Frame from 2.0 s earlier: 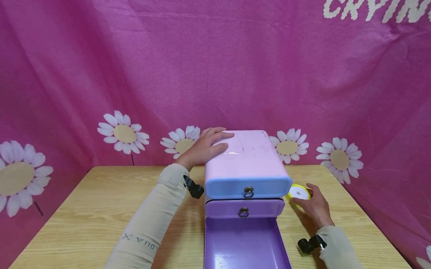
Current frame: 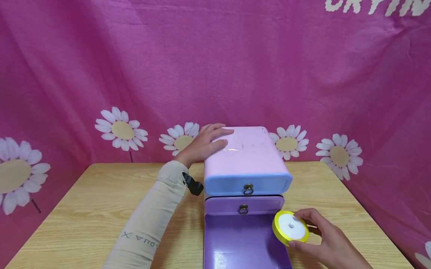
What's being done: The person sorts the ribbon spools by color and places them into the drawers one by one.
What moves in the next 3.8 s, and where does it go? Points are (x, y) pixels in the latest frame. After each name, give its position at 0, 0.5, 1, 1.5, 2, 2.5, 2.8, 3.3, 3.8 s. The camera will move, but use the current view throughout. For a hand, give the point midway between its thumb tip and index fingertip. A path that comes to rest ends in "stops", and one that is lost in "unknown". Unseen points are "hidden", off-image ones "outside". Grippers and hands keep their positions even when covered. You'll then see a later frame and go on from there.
yellow ribbon spool: (290, 228) (273, 239) (256, 240) (252, 240) (245, 238) (241, 239) stops
right hand: (290, 226) (276, 237) (260, 239) (256, 239) (249, 239) (244, 242) stops

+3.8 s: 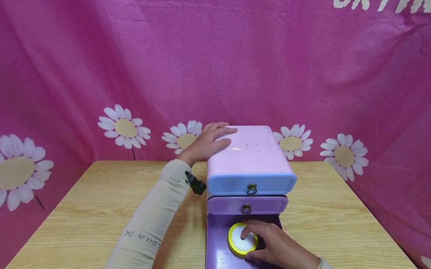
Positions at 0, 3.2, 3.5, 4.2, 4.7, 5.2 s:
yellow ribbon spool: (242, 239) (241, 227) (241, 227) hidden hidden hidden
purple bottom drawer with ring pull: (246, 244) hidden (247, 236) (245, 226) (245, 225) (244, 222)

